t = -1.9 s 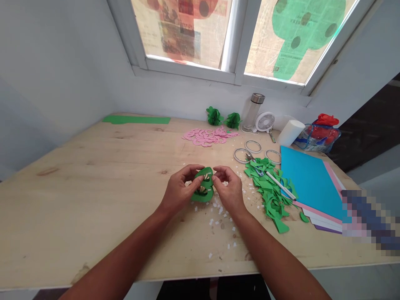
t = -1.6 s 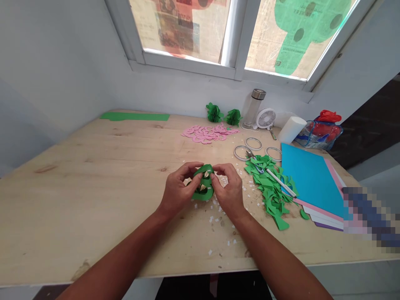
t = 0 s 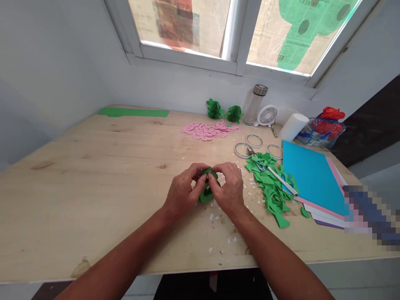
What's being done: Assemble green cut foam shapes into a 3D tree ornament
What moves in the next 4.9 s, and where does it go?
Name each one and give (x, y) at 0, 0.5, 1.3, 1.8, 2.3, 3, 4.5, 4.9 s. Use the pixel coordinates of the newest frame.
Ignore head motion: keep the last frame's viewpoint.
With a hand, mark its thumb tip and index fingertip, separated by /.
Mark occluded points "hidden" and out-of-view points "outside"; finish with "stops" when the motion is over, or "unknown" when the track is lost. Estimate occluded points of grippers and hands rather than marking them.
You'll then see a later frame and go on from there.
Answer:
left hand: (206, 177)/(209, 172) (206, 178)/(210, 172) (206, 176)/(208, 171) (205, 177)/(209, 171) (206, 177)/(209, 172) (203, 172)/(203, 166) (205, 175)/(207, 167) (205, 175)/(209, 167)
right hand: (212, 174)/(211, 174) (213, 174)/(211, 174) (217, 173)/(214, 172) (212, 174)/(211, 174) (213, 173)/(211, 176) (224, 169)/(220, 167) (209, 173)/(211, 162) (208, 173)/(211, 163)

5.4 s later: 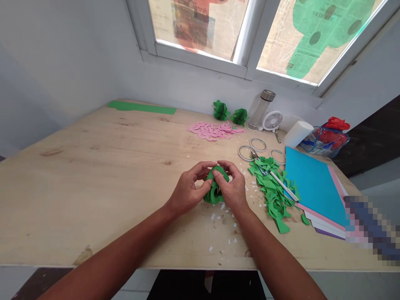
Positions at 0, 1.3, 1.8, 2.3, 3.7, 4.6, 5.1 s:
green layered foam tree ornament: (216, 185) (213, 174) (212, 176) (209, 172) (207, 167) stops
left hand: (213, 180)/(217, 167) (213, 175)/(210, 158) (214, 175)/(210, 157) (212, 171)/(205, 153) (209, 173)/(200, 149) (210, 174)/(212, 165) (211, 175)/(211, 173)
right hand: (214, 173)/(217, 163) (217, 172)/(218, 162) (218, 170)/(217, 163) (222, 169)/(222, 160) (217, 174)/(212, 174) stops

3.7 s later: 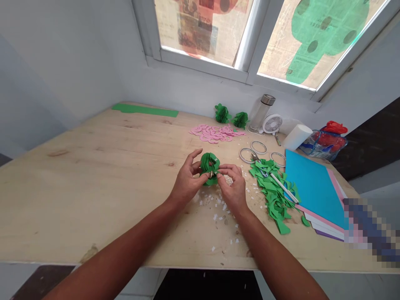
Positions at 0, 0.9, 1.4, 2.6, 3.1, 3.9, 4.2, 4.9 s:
left hand: (212, 174)/(203, 150) (213, 174)/(215, 166) (214, 176)/(214, 174) (213, 174)/(211, 178) (216, 175)/(214, 164) stops

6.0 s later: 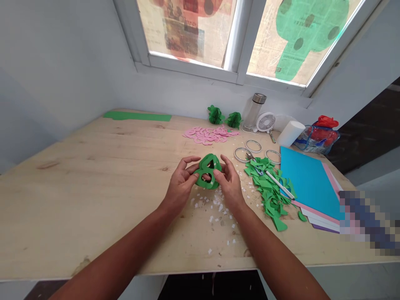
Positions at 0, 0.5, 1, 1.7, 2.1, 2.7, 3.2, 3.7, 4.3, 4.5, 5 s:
green layered foam tree ornament: (208, 172) (208, 176) (208, 174) (206, 176) (205, 176) (205, 179) stops
left hand: (204, 173)/(200, 160) (209, 177)/(204, 160) (208, 175)/(203, 164) (207, 173)/(204, 173) (205, 171)/(201, 173) (206, 171)/(204, 171) (206, 172)/(205, 171) (203, 172)/(201, 165) (203, 173)/(199, 165) (203, 174)/(200, 167) (203, 174)/(204, 168)
right hand: (213, 173)/(220, 156) (211, 174)/(211, 163) (212, 173)/(215, 166) (211, 174)/(212, 168) (214, 174)/(212, 170) (216, 170)/(212, 171) (216, 169)/(213, 168) (211, 175)/(212, 166) (213, 175)/(212, 175) (212, 175)/(206, 173) (212, 172)/(207, 172)

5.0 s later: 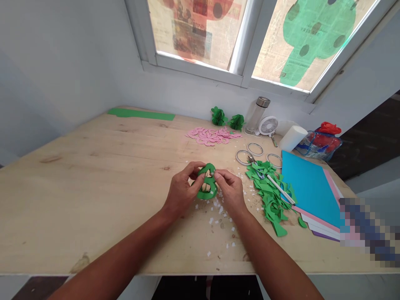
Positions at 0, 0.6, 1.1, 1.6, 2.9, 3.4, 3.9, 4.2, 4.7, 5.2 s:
left hand: (205, 176)/(207, 170) (207, 177)/(211, 172) (207, 176)/(210, 176) (205, 175)/(209, 178) (206, 176)/(211, 177) (205, 176)/(211, 177) (202, 175)/(205, 176) (203, 179)/(204, 186) (197, 170)/(200, 167) (202, 166)/(202, 166)

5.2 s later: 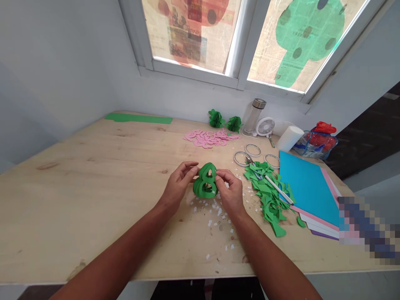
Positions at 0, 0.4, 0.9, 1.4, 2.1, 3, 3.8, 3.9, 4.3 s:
left hand: (199, 169)/(200, 168) (203, 171)/(203, 167) (208, 179)/(204, 171) (208, 180)/(204, 172) (210, 183)/(205, 174) (209, 182)/(205, 175) (208, 181)/(205, 172) stops
right hand: (216, 177)/(211, 175) (217, 177)/(212, 175) (217, 176)/(212, 174) (217, 177)/(215, 175) (212, 181)/(209, 177) (210, 183)/(205, 178) (208, 184)/(203, 175) (210, 182)/(203, 177) (212, 180)/(204, 180)

